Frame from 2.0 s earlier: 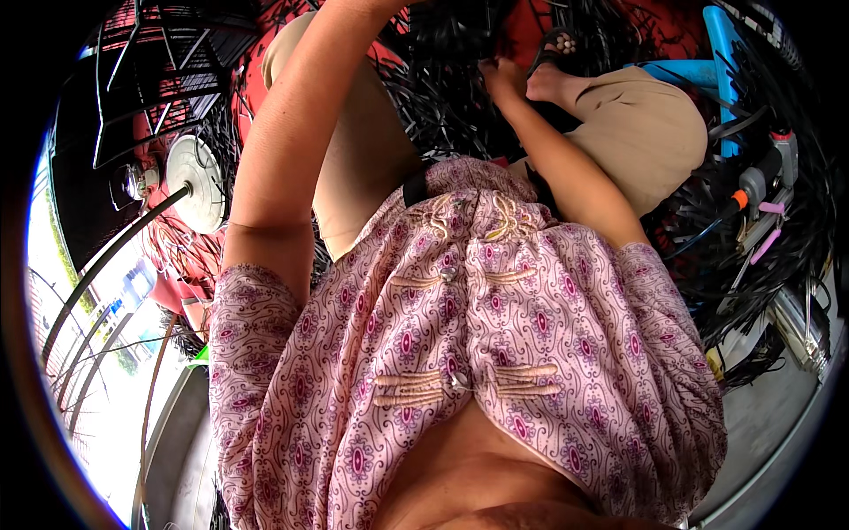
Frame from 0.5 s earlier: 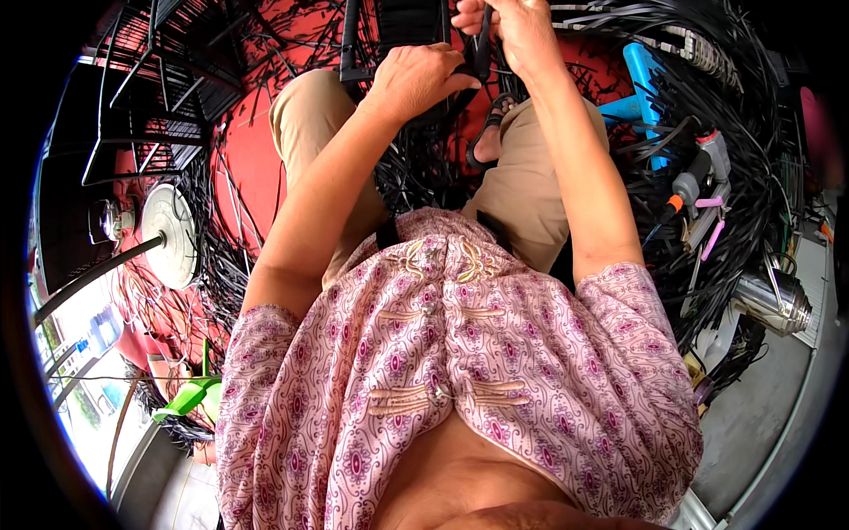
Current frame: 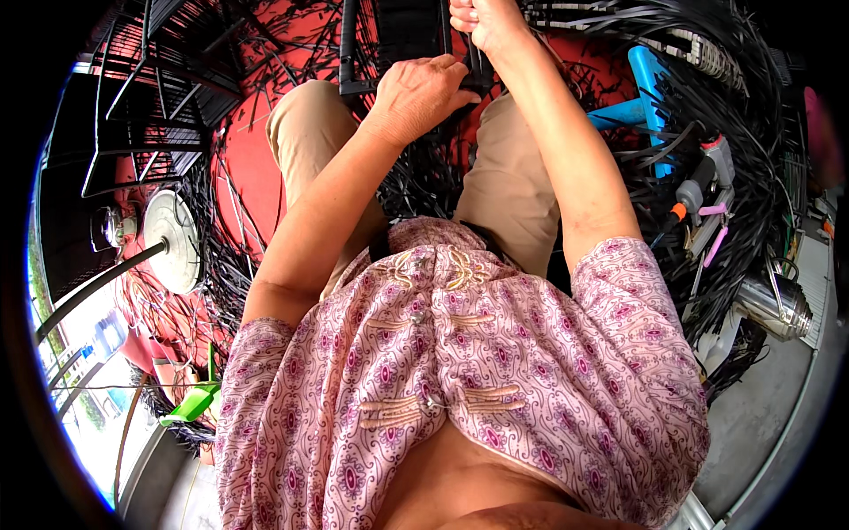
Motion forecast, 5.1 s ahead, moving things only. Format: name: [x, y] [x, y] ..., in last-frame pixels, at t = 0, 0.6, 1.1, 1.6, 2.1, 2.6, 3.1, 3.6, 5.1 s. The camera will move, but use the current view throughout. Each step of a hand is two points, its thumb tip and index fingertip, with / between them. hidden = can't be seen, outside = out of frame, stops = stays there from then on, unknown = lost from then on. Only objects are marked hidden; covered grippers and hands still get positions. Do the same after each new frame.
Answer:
black woven chair frame: [405, 46] [401, 49] [402, 44] [405, 39] [405, 67] [412, 99] [406, 97] [411, 103] [407, 75]
black plastic weaving strip: [471, 50] [458, 40] [476, 55] [470, 78] [466, 81] [444, 132] [475, 134] [480, 57] [465, 52]
left hand: [475, 94]/[450, 78] [468, 92]/[473, 67] [462, 86]/[463, 64] [458, 83]/[459, 60] [460, 81]/[460, 58] [482, 70]/[459, 74] [454, 82]/[465, 70] [468, 83]/[451, 70] [469, 86]/[449, 66]
right hand: outside [428, 16]/[422, 25] [494, 25]/[490, 28] [472, 81]/[482, 74] [467, 86]/[483, 75] [453, 117]/[459, 116] [464, 97]/[456, 116] [489, 39]/[484, 21] [455, 21]/[459, 33]

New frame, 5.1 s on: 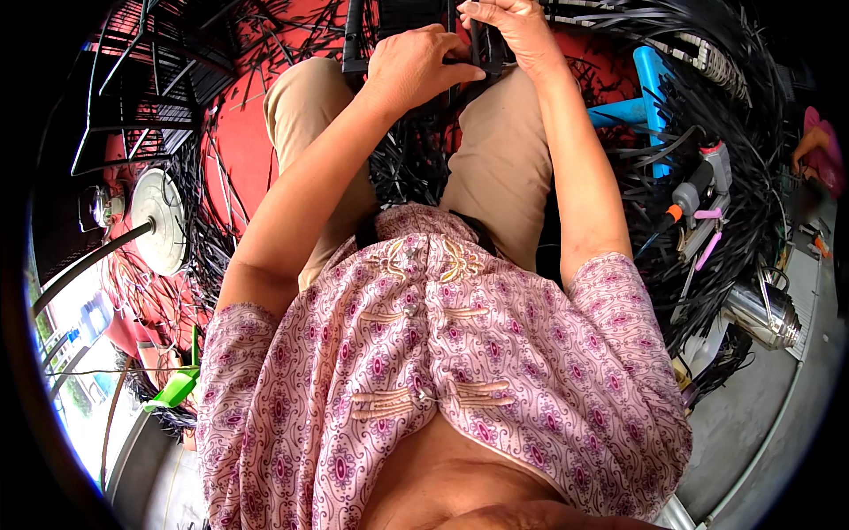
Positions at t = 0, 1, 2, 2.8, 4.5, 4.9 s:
black woven chair frame: [411, 60] [410, 87] [400, 80] [410, 48] [408, 85] [407, 91]
black plastic weaving strip: [474, 40] [506, 55] [440, 98] [472, 42] [459, 99] [468, 57]
left hand: [475, 75]/[456, 53] [470, 71]/[468, 54] [493, 38]/[457, 72] [470, 78]/[472, 55] [490, 52]/[450, 67] [469, 72]/[450, 61]
right hand: [467, 7]/[469, 20] [519, 52]/[531, 43] [452, 101]/[452, 95] [465, 40]/[462, 37] [464, 71]/[472, 54] [460, 70]/[474, 54]

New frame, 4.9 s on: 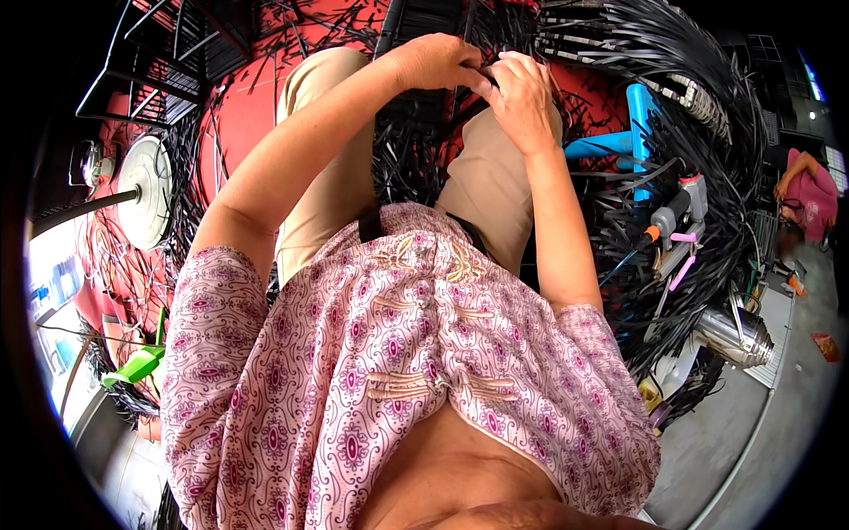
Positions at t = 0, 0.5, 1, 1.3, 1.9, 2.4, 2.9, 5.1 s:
black woven chair frame: [424, 95] [426, 85] [448, 62] [442, 59] [434, 62] [428, 61] [426, 60] hidden
black plastic weaving strip: [486, 73] [560, 80] hidden hidden hidden hidden hidden [520, 110]
gray and red pneumatic staple gun: [681, 205] [681, 205] [689, 203] [684, 198] [752, 292] [619, 162] [579, 135] [686, 255]
left hand: [485, 87]/[467, 74] [487, 59]/[467, 60] outside/[510, 4] outside/[502, 3] [545, 4]/[507, 6] [550, 9]/[512, 3] [553, 10]/outside unknown
right hand: [476, 83]/[492, 71] [551, 92]/[586, 71] [666, 197]/[687, 216] [663, 193]/[683, 206] [727, 283]/[752, 278] [563, 193]/[586, 163] [535, 175]/[582, 121] [489, 149]/[477, 148]

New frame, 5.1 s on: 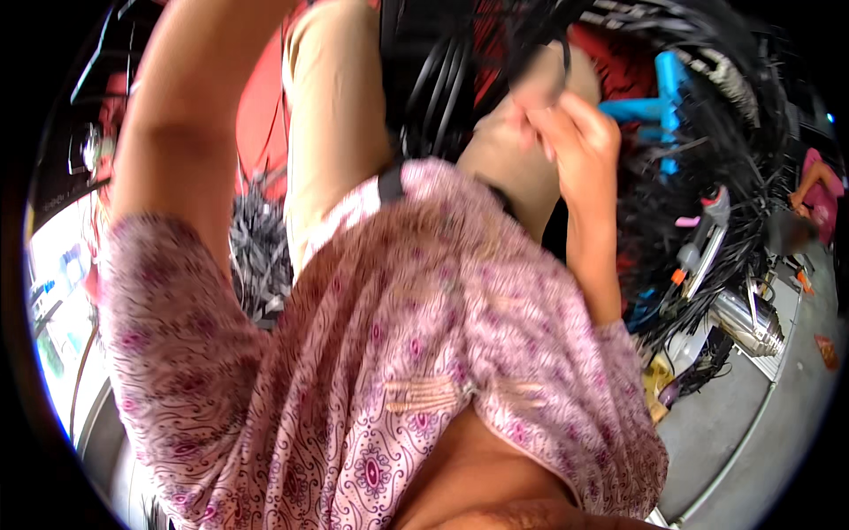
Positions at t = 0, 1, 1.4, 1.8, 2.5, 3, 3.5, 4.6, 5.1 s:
black woven chair frame: hidden outside outside [461, 8] [467, 7] [451, 5] [456, 6] [487, 7] [487, 9]
black plastic weaving strip: [565, 64] outside outside outside outside outside outside outside outside

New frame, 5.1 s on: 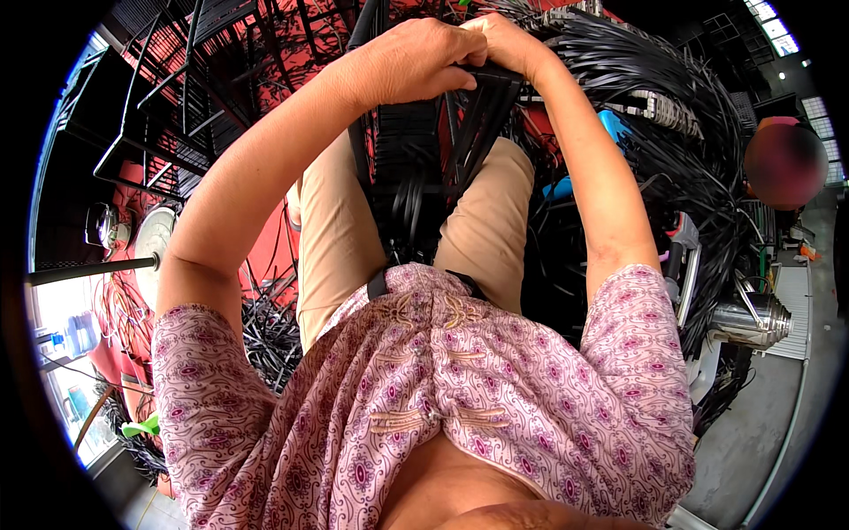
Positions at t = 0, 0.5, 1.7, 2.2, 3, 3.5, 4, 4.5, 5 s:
black woven chair frame: [427, 135] [409, 134] [421, 135] [429, 137] [434, 129] [438, 133] [466, 137] [430, 132] [420, 130]
black plastic weaving strip: [478, 60] [504, 86] [462, 55] [457, 55] [451, 58] [457, 68] hidden hidden hidden
left hand: [467, 83]/[473, 61] [491, 74]/[489, 81] [453, 84]/[453, 52] [450, 89]/[468, 65] [446, 85]/[441, 50] [448, 87]/[459, 65] [457, 80]/[463, 61] [470, 72]/[451, 82] [476, 66]/[470, 69]
right hand: [453, 40]/[447, 44] [505, 102]/[519, 85] [459, 48]/[453, 52] [452, 52]/[448, 51] [445, 57]/[455, 61] [444, 62]/[458, 66] [553, 80]/[558, 75] [665, 256]/[683, 260] [689, 258]/[709, 262]

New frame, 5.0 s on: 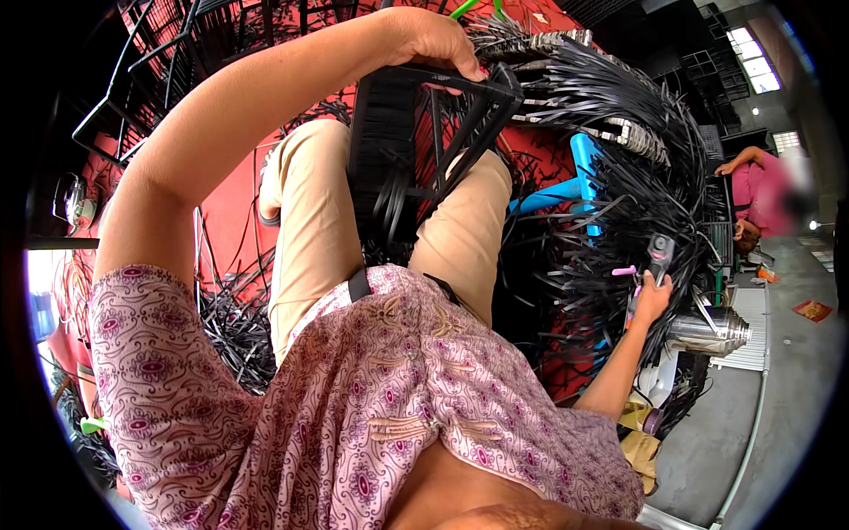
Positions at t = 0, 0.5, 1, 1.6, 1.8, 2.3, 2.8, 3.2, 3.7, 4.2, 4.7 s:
black woven chair frame: [414, 132] [413, 136] [405, 131] [405, 134] [404, 134] [411, 137] [428, 129] [432, 130] [429, 120] [438, 127] [438, 127]
gray and red pneumatic staple gun: [655, 265] [669, 255] [516, 178] [496, 172] [493, 169] [531, 170] [670, 306] [650, 331] [652, 331] [654, 332] [659, 334]
pink-handled snips: [629, 273] [629, 273] [629, 273] [629, 273] [629, 273] [629, 273] [629, 273] [629, 273] [632, 277] [644, 247] [543, 218]
left hand: [477, 78]/[469, 80] [473, 75]/[468, 68] [475, 74]/[467, 68] [475, 75]/[470, 69] [475, 75]/[469, 68] [468, 73]/[460, 69] [445, 70]/[440, 59] [442, 67]/[439, 63] [467, 25]/[461, 33] [556, 234]/[557, 189] [523, 186]/[507, 134]
right hand: [648, 271]/[667, 275] [647, 265]/[659, 259] [479, 222]/[513, 177] [474, 218]/[498, 183] [467, 220]/[503, 174] [492, 210]/[518, 181] [651, 309]/[677, 300] [637, 326]/[658, 330] [632, 295]/[638, 295] [637, 275]/[644, 265] [519, 290]/[501, 192]

